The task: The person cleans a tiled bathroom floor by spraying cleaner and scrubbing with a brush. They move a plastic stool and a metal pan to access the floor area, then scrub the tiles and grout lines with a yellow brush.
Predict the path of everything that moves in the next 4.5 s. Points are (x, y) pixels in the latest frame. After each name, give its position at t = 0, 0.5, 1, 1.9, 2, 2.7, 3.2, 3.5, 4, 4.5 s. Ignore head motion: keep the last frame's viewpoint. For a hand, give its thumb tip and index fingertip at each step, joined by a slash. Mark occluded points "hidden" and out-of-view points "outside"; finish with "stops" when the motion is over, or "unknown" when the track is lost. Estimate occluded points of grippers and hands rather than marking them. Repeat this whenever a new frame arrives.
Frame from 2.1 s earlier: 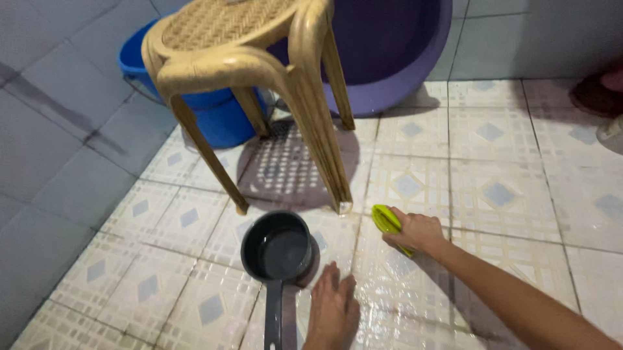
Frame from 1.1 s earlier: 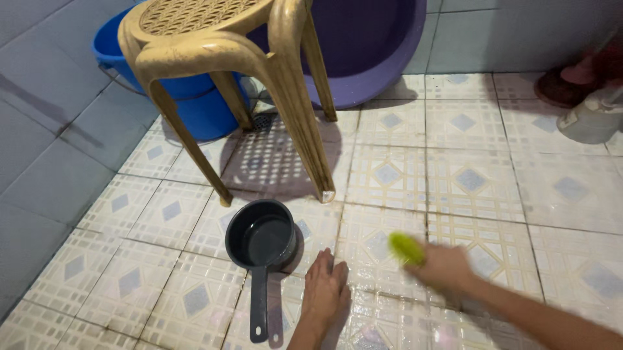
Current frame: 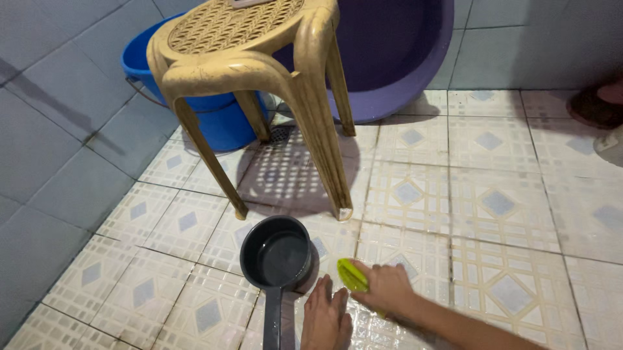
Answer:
yellow scrub brush: (356, 279) (366, 231) (369, 229) (407, 329) (386, 321) (452, 286) (463, 331) (454, 277) (465, 276) (471, 268)
left hand: (344, 318)/(343, 289) (344, 318)/(346, 295) (329, 324)/(335, 294) (332, 344)/(337, 305) (330, 344)/(336, 305) (359, 330)/(368, 296) (372, 325)/(383, 292) (386, 330)/(394, 296) (428, 313)/(426, 289) (509, 290)/(495, 258)
right hand: (356, 291)/(358, 259) (361, 243)/(369, 216) (360, 243)/(369, 215) outside/(392, 313) (392, 347)/(370, 307) (449, 306)/(448, 267) outside/(460, 305) (448, 292)/(452, 257) (474, 256)/(476, 243) outside/(619, 311)

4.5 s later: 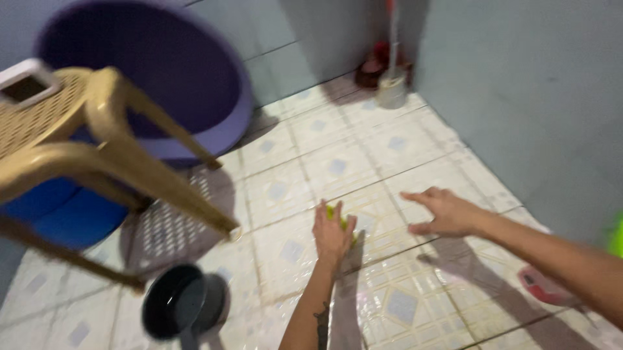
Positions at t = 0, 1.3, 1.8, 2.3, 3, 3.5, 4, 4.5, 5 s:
yellow scrub brush: (338, 219) (312, 238) (303, 204) (312, 236) (317, 262) (299, 209) (302, 214) (318, 259) (310, 232)
left hand: (354, 219)/(339, 202) (325, 243)/(315, 225) (315, 207)/(307, 195) (324, 243)/(315, 225) (332, 272)/(321, 245) (312, 216)/(300, 197) (313, 217)/(304, 201) (329, 271)/(321, 247) (322, 245)/(316, 223)
right hand: (409, 233)/(402, 194) (381, 229)/(374, 206) (365, 229)/(362, 205) (359, 223)/(356, 202) (357, 223)/(355, 202) (358, 224)/(356, 203) (359, 224)/(358, 205) (361, 228)/(357, 208) (519, 285)/(512, 269)

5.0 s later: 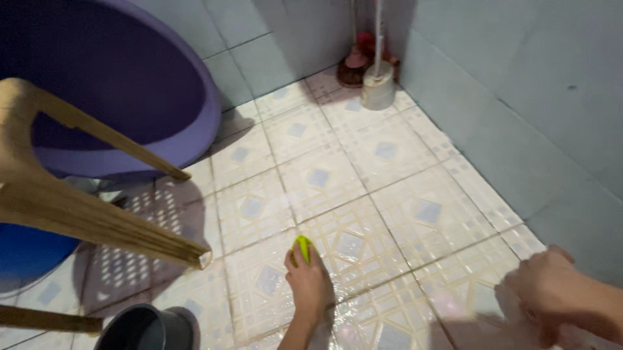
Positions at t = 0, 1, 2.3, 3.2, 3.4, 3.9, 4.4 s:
yellow scrub brush: (304, 251) (302, 255) (306, 261) (295, 227) (290, 205) (309, 266) (287, 233)
left hand: (318, 270)/(310, 245) (321, 272)/(308, 245) (327, 283)/(310, 253) (312, 242)/(299, 219) (308, 218)/(295, 198) (329, 287)/(314, 256) (292, 249)/(271, 214)
right hand: (546, 323)/(535, 301) (439, 137)/(420, 134) (400, 233)/(385, 218) (419, 256)/(385, 214) stops

